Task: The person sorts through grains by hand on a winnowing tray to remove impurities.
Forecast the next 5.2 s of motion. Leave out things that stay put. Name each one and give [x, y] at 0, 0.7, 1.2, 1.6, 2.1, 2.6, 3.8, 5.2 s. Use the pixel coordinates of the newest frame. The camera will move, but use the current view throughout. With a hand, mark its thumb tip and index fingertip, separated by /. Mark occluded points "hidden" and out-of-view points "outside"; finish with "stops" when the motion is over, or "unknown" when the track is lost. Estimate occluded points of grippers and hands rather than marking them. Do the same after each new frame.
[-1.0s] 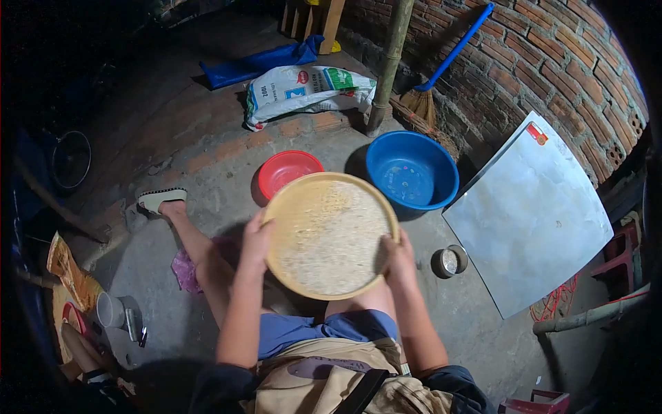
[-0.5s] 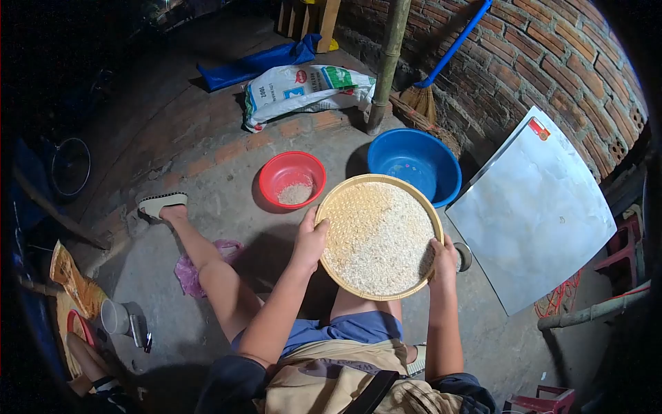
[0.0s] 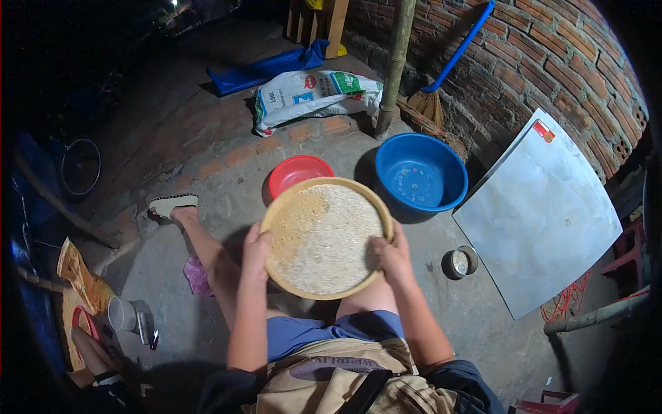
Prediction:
round woven winnowing tray: [327, 238] [324, 244] [393, 233] [410, 178] [440, 187] [432, 211] [407, 203] [376, 252]
left hand: [273, 231]/[273, 219] [258, 226]/[259, 212] [326, 204]/[329, 194] [360, 144]/[360, 144] [401, 156]/[400, 158] [406, 183]/[404, 183] [381, 175]/[381, 174] [360, 242]/[352, 228]
right hand: [373, 238]/[380, 218] [386, 261]/[400, 225] [463, 241]/[461, 224] [465, 187]/[465, 185] [482, 186]/[479, 191] [473, 216]/[470, 219] [453, 212]/[450, 212] [408, 258]/[413, 245]

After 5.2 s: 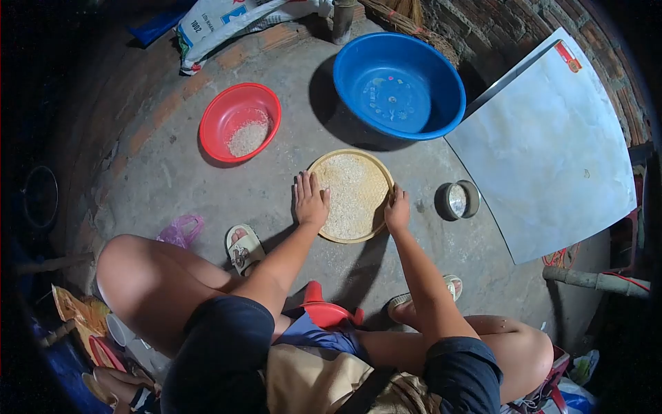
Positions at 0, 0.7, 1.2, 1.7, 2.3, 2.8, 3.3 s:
left hand: [325, 190]/[312, 173] [352, 195]/[348, 197] [395, 200]/[392, 197] [335, 175]/[334, 164] [369, 221]/[369, 216] [380, 178]/[379, 185] [350, 180]/[345, 167]
right hand: [391, 202]/[397, 185] [394, 197]/[402, 192] [388, 188]/[381, 189] [471, 182]/[469, 186] [380, 211]/[384, 201] [381, 182]/[368, 184] [401, 190]/[394, 197]

